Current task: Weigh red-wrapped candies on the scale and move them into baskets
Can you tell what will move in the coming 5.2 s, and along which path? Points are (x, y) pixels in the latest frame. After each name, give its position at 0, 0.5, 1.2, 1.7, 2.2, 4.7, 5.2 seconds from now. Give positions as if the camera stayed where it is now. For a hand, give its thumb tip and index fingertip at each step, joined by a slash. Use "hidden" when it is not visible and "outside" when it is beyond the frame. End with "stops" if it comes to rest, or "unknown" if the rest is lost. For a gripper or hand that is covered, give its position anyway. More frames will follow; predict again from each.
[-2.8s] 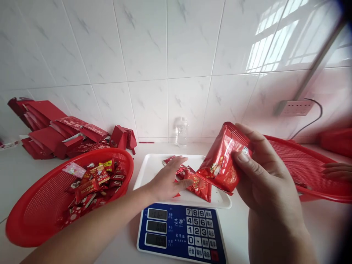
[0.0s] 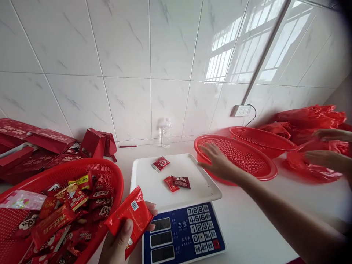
large red snack packet with barcode: (130, 219) (134, 217) (134, 218) (135, 219) (137, 217) (188, 177) (188, 177)
left hand: (131, 214)/(143, 208) (132, 212)/(146, 213) (132, 214)/(147, 211) (135, 214)/(149, 210) (142, 215)/(151, 209) (104, 220)/(114, 204) (112, 181)/(109, 177)
right hand: (197, 164)/(197, 148) (156, 181)/(152, 167) (192, 145)/(196, 146) (186, 169)/(183, 164) (203, 156)/(196, 153) unknown

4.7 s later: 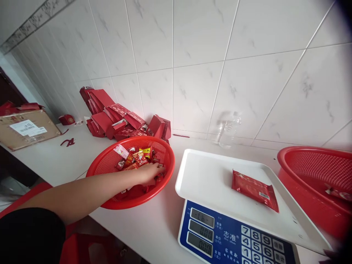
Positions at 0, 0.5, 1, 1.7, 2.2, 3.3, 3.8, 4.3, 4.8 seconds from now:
red candy with white polka dots: hidden (158, 155) (235, 173) (235, 173) (235, 173) hidden hidden (225, 165) (264, 192)
left hand: (156, 182)/(164, 175) (168, 156)/(165, 153) (223, 149)/(217, 152) (154, 187)/(164, 174) (156, 172)/(158, 169) (235, 206)/(225, 161) (237, 186)/(221, 150) (225, 176)/(215, 152) (232, 182)/(235, 175)

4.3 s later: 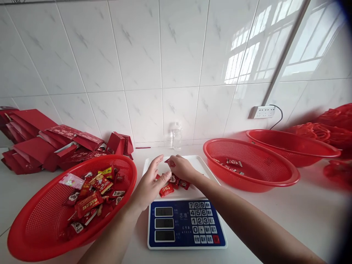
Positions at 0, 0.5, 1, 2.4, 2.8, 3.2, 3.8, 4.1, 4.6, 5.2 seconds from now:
red candy with white polka dots: (171, 164) (178, 170) (175, 177) (168, 180) (174, 169) (194, 168) (198, 167) (199, 166) (202, 162) (194, 174)
maroon candy with white label: hidden hidden (170, 178) (170, 178) (170, 178) (170, 178) (175, 172) (178, 170) stops
left hand: (169, 171)/(163, 156) (171, 173)/(173, 168) (177, 194)/(177, 182) (178, 195)/(171, 207) (170, 187)/(170, 176) (169, 193)/(173, 175) (194, 195)/(192, 170) (188, 181)/(179, 159) (191, 173)/(184, 161) (184, 176)/(185, 180)
right hand: (169, 165)/(170, 165) (177, 177)/(179, 171) (178, 195)/(177, 196) (176, 201)/(181, 216) (183, 186)/(181, 186) (198, 174)/(200, 181) (200, 171)/(199, 175) (202, 172)/(199, 175) (204, 167)/(199, 169) (191, 181)/(187, 175)

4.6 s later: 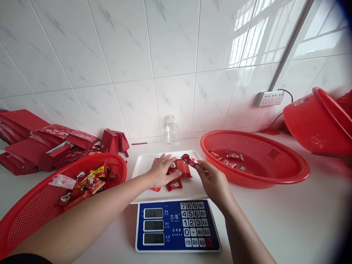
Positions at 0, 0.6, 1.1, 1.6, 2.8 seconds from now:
red candy with white polka dots: (190, 161) (178, 176) (205, 189) (304, 194) hidden
small orange-red candy: (156, 188) hidden hidden (156, 178) (165, 174)
left hand: (182, 171)/(177, 158) (174, 176)/(174, 180) (166, 186)/(167, 166) (160, 186)/(157, 159) (112, 186)/(114, 180)
right hand: (196, 164)/(192, 166) (180, 181)/(177, 175) (208, 193)/(204, 187) (221, 187)/(217, 175) unknown

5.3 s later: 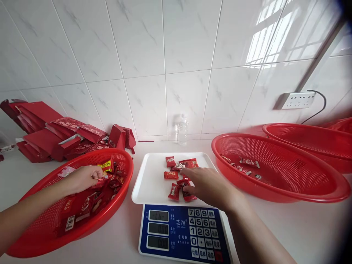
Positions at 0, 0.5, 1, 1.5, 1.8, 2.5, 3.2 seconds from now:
shiny dark red foil candy: hidden (156, 174) (174, 175) (163, 178) (161, 177) (168, 187) (174, 196)
left hand: (97, 185)/(97, 182) (153, 171)/(155, 167) (183, 184)/(177, 159) (167, 186)/(166, 179) (164, 185)/(165, 176) (171, 178)/(180, 192) (181, 209)/(166, 215)
right hand: (189, 185)/(181, 175) (195, 170)/(186, 168) (197, 177)/(187, 172) (193, 181)/(180, 172) (191, 180)/(179, 170) (176, 174)/(182, 184) (182, 199)/(184, 197)

